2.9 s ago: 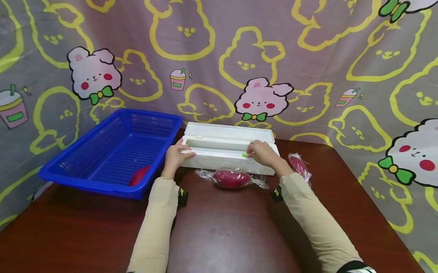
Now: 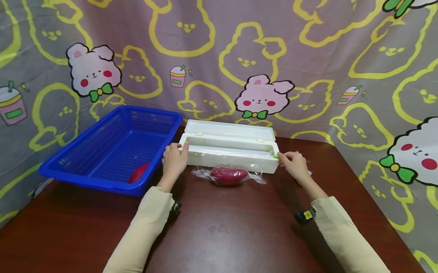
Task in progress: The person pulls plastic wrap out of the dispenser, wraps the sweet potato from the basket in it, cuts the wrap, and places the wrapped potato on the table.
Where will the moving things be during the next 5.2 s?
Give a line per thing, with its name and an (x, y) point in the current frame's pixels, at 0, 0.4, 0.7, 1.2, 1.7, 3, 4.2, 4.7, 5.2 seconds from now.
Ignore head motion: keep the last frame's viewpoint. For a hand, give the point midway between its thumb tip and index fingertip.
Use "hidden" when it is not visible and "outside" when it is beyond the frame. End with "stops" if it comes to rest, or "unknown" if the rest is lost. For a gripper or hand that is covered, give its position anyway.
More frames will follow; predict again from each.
red sweet potato in plastic wrap: (229, 175) (229, 175) (229, 175) (228, 185) (230, 192) (230, 199) (229, 187) (228, 190) (230, 193)
left hand: (185, 145) (187, 155) (189, 155) (192, 163) (220, 184) (214, 200) (212, 180) (217, 187) (221, 192)
right hand: (278, 157) (267, 167) (262, 163) (266, 173) (243, 185) (244, 199) (239, 188) (238, 188) (242, 189)

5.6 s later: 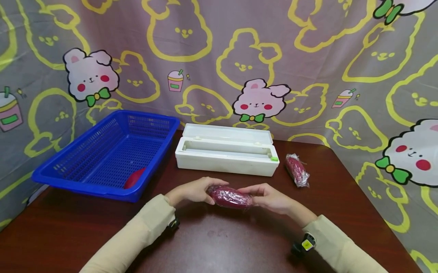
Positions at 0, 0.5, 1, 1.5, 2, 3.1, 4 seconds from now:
red sweet potato in plastic wrap: (231, 197) (250, 193) (272, 189) (290, 187) (290, 176) (281, 170) (279, 167)
left hand: (222, 194) (223, 191) (223, 196) (223, 200) (223, 203) (224, 203) (206, 158)
right hand: (243, 197) (264, 195) (287, 193) (304, 192) (299, 181) (283, 176) (272, 160)

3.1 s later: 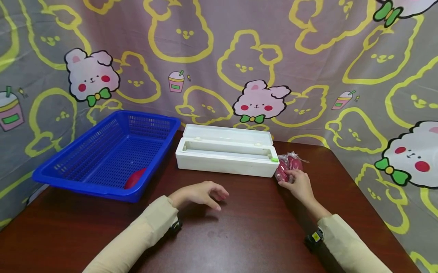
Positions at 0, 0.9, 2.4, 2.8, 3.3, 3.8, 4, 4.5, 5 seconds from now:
red sweet potato in plastic wrap: (282, 171) (284, 162) stops
left hand: (224, 204) (207, 158) (208, 154) (206, 153) stops
right hand: (283, 177) (272, 160) (252, 155) (252, 157) (251, 156) (250, 157) (250, 157) (248, 156) (246, 154)

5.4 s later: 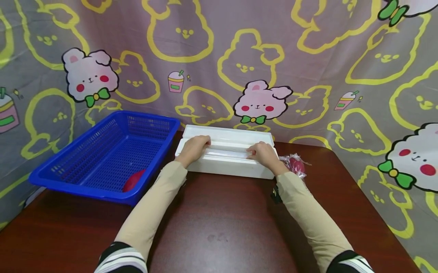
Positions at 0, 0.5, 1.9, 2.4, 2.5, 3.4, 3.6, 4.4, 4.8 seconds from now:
left hand: (208, 145) (210, 144) (210, 146) (208, 147) (208, 146) (205, 150) (204, 152) (198, 147) (199, 147)
right hand: (247, 155) (245, 156) (242, 156) (244, 148) (244, 150) (252, 153) (255, 154) (259, 150) (260, 148)

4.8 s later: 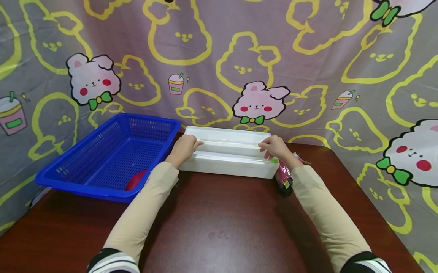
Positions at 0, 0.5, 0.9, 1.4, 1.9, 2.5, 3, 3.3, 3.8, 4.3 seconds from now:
clear plastic wrap sheet: (230, 148) (229, 148) (228, 147) (229, 146) (230, 143) (230, 140) (230, 138) (229, 137) (229, 135) (230, 131)
left hand: (198, 147) (197, 147) (195, 144) (195, 138) (197, 132) (196, 127) (196, 120) (195, 117) (194, 111) (193, 104)
right hand: (259, 147) (260, 149) (260, 144) (262, 140) (265, 136) (266, 131) (267, 126) (267, 124) (270, 117) (272, 111)

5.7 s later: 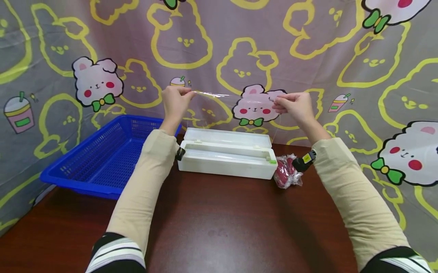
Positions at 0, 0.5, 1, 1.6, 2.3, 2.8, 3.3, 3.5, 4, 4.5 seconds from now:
clear plastic wrap sheet: (230, 123) (230, 122) (230, 125) (231, 139) (230, 166) (230, 179) (228, 196) (227, 201) (225, 204) (224, 203)
left hand: (193, 90) (191, 89) (187, 95) (180, 120) (177, 161) (178, 178) (179, 206) (179, 214) (181, 229) (182, 230)
right hand: (276, 98) (277, 95) (279, 101) (285, 128) (286, 180) (284, 194) (277, 213) (273, 219) (266, 227) (262, 229)

